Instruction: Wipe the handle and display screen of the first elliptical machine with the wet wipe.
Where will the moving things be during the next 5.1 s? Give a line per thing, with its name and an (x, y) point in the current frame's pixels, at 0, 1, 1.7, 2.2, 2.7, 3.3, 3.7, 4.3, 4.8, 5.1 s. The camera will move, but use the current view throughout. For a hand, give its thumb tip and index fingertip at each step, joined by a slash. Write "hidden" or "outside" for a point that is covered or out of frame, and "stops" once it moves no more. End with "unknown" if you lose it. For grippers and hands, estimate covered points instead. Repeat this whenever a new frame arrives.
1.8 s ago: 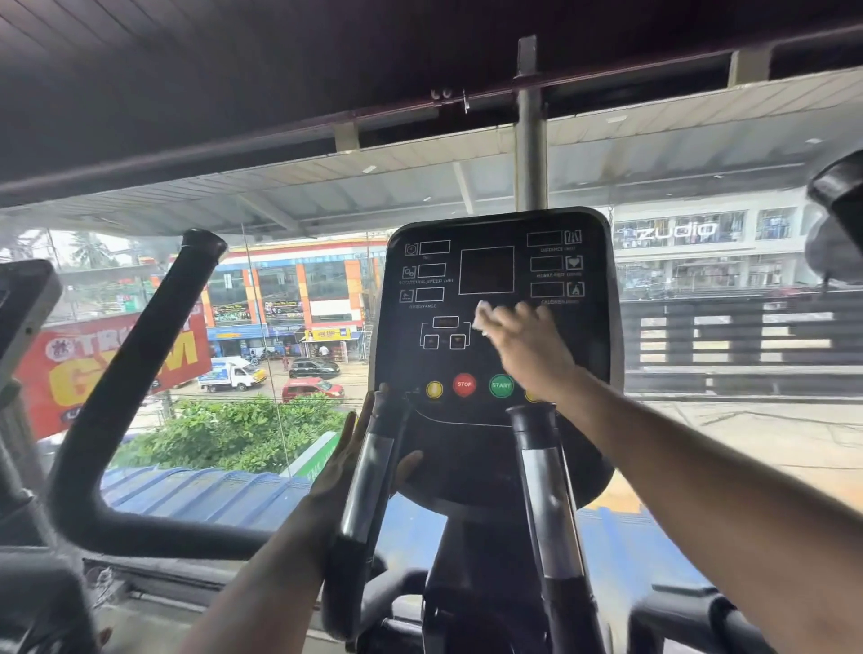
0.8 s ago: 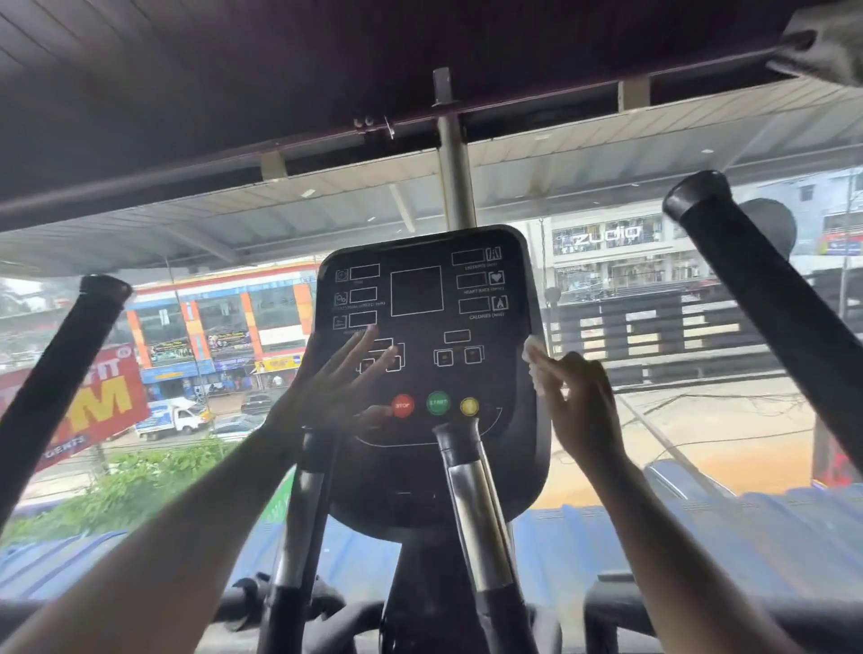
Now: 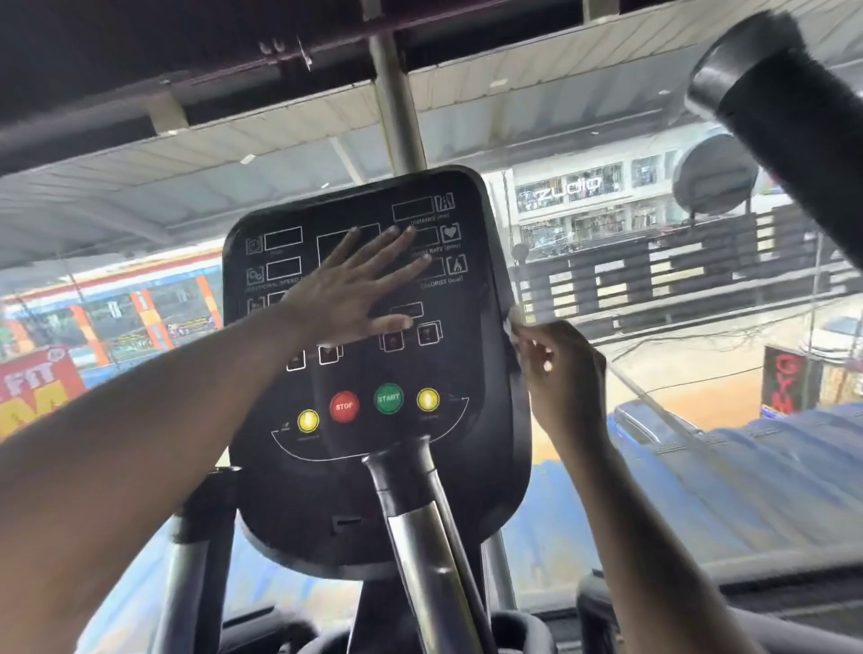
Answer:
white wet wipe: (514, 322) (523, 453) (480, 308) (465, 398) (451, 361) (436, 325) (446, 299) (467, 331) (412, 423) (435, 308)
left hand: (411, 317)/(425, 251) (418, 312)/(426, 251) (339, 344)/(329, 280) (338, 360)/(325, 295) (334, 358)/(323, 296) stops
right hand: (528, 342)/(515, 332) (538, 481)/(522, 465) (497, 317)/(478, 303) (487, 416)/(473, 430) (486, 451)/(479, 455) (452, 357)/(434, 343) (458, 315)/(445, 300) (483, 330)/(468, 326) (433, 435)/(422, 430) (453, 314)/(435, 300)

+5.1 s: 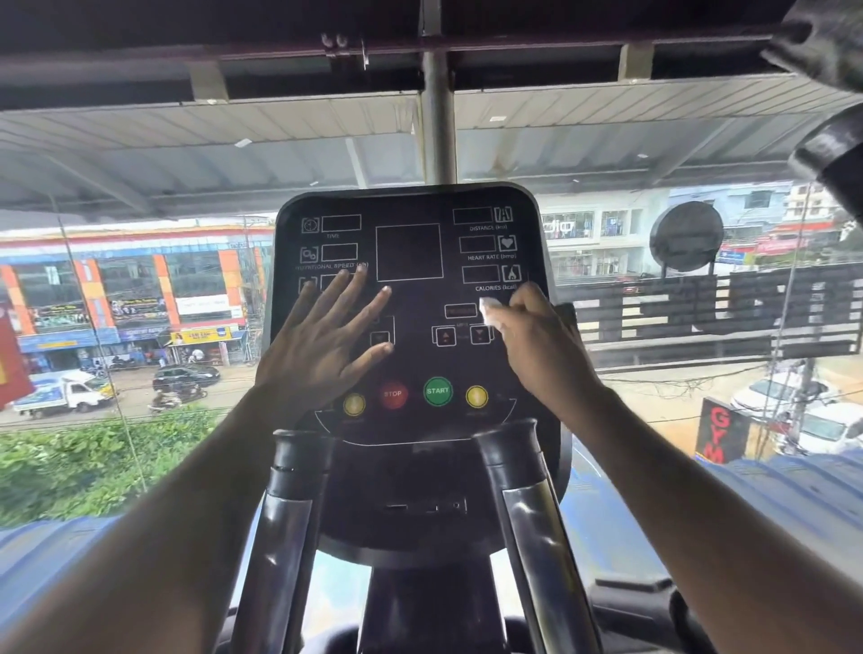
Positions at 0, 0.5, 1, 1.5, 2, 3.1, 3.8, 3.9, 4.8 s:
white wet wipe: (487, 312) (447, 423) (437, 356) (336, 405) (444, 364) (381, 443) (293, 395) (294, 354) (312, 480)
left hand: (386, 342)/(383, 285) (367, 315)/(370, 274) (381, 281)/(400, 237) (370, 261)/(390, 229) (370, 263)/(389, 230) stops
right hand: (504, 320)/(489, 304) (471, 427)/(451, 413) (454, 375)/(435, 347) (356, 424)/(339, 422) (439, 381)/(434, 383) (398, 441)/(381, 447) (315, 387)/(295, 389) (312, 361)/(295, 361) (344, 471)/(322, 492)

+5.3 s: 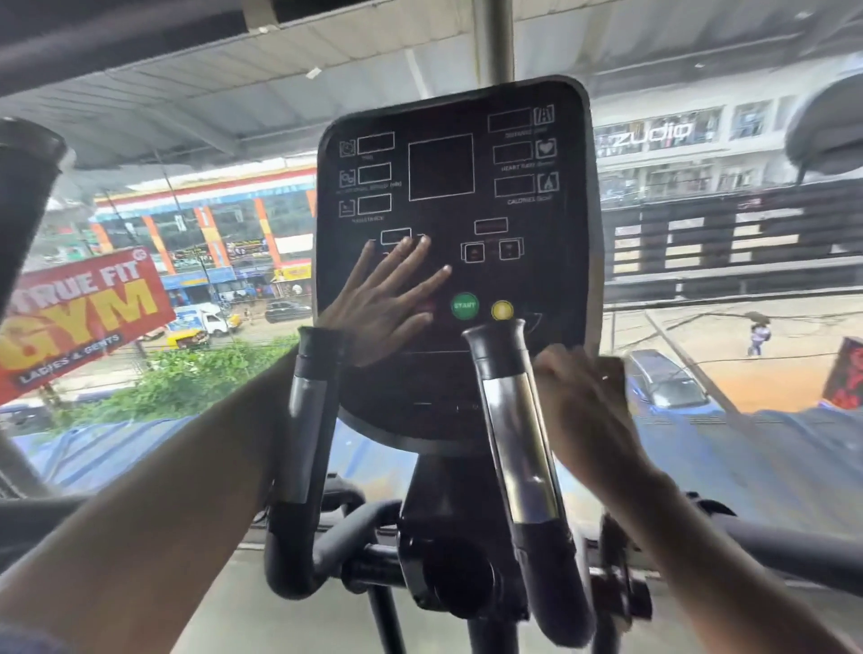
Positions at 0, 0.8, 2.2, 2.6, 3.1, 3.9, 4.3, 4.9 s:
white wet wipe: (433, 316) (558, 225) (563, 435) (485, 459) (473, 424) (457, 379) (409, 382) (399, 426)
left hand: (427, 310)/(441, 264) (429, 314)/(441, 265) (431, 315)/(442, 266) (432, 315)/(446, 266) (429, 313)/(442, 263) (423, 305)/(442, 263) (432, 277)/(454, 226) (429, 272)/(448, 222)
right hand: (561, 395)/(536, 379) (584, 238)/(566, 229) (559, 425)/(567, 425) (499, 447)/(497, 466) unknown

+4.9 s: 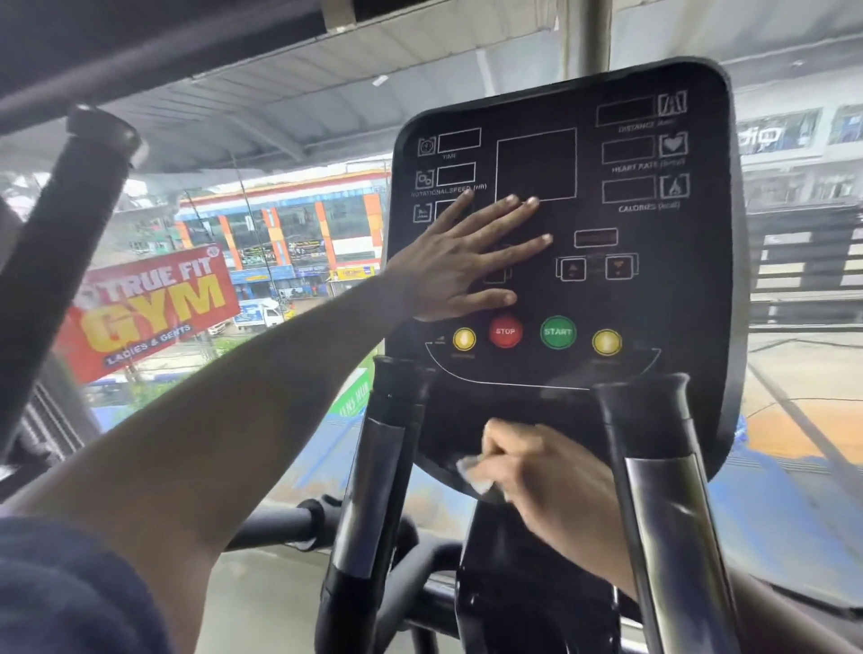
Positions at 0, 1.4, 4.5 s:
white wet wipe: (473, 473) (452, 343) hidden
left hand: (514, 291)/(539, 233) (394, 547)/(351, 449) (373, 546)/(355, 470)
right hand: (483, 443)/(485, 450) (453, 350)/(445, 348) (656, 502)/(639, 526)

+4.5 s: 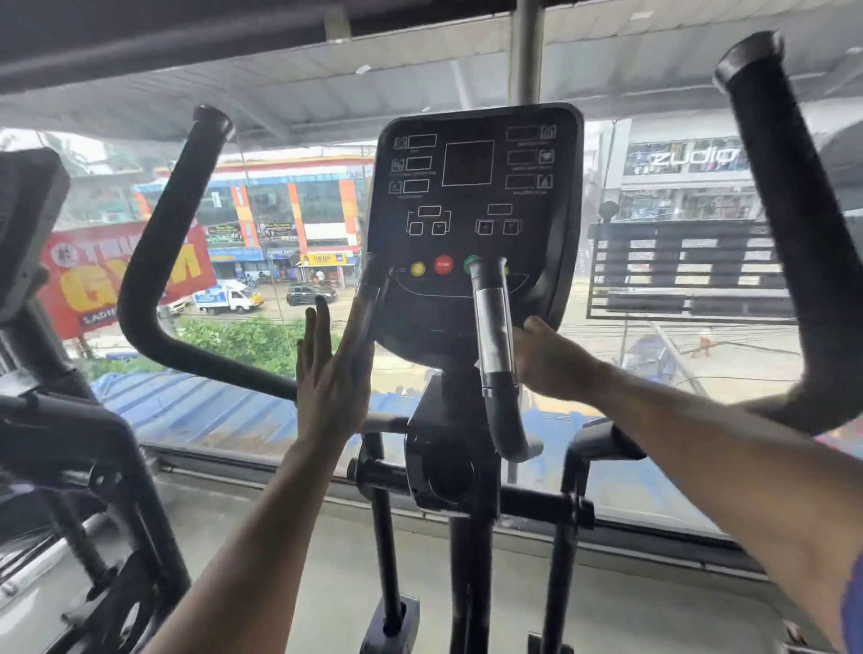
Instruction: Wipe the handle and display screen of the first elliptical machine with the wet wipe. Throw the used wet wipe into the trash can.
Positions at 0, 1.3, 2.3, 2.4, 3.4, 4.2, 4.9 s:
white wet wipe: hidden (544, 355) (475, 589) outside hidden hidden hidden
left hand: (362, 347)/(356, 300) (401, 317)/(385, 270) outside/(294, 645) outside unknown
right hand: (514, 349)/(506, 366) (538, 360)/(540, 361) (478, 617)/(483, 615) outside unknown

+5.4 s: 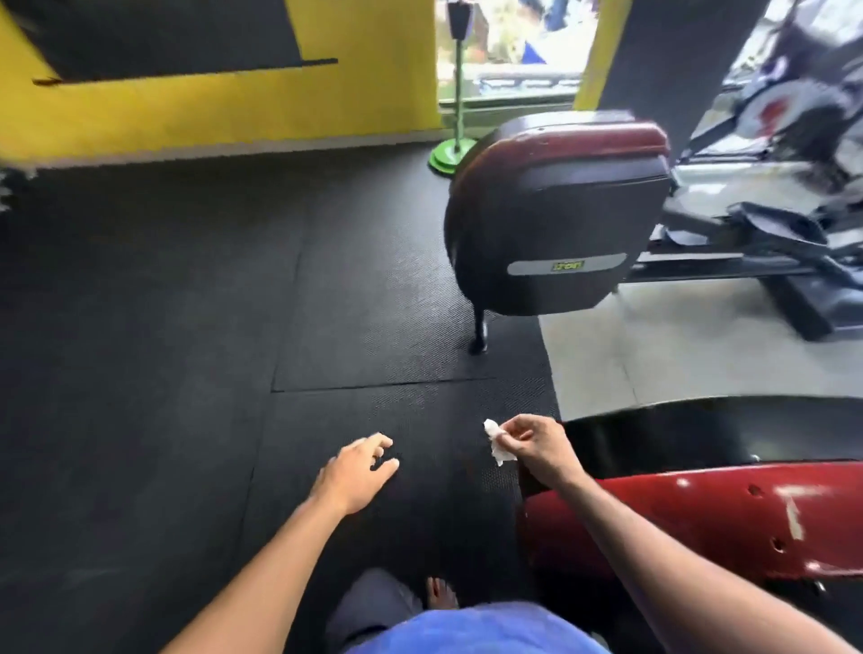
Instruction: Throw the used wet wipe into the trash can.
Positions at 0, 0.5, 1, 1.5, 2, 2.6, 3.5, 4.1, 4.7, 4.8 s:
white wet wipe: (498, 442) (551, 323) (710, 291) outside outside outside hidden hidden hidden hidden
left hand: (397, 463)/(394, 448) (462, 298)/(466, 293) (646, 243)/(654, 243) outside outside outside unknown
right hand: (496, 443)/(500, 444) (557, 324)/(559, 324) (713, 290)/(715, 295) outside outside outside unknown

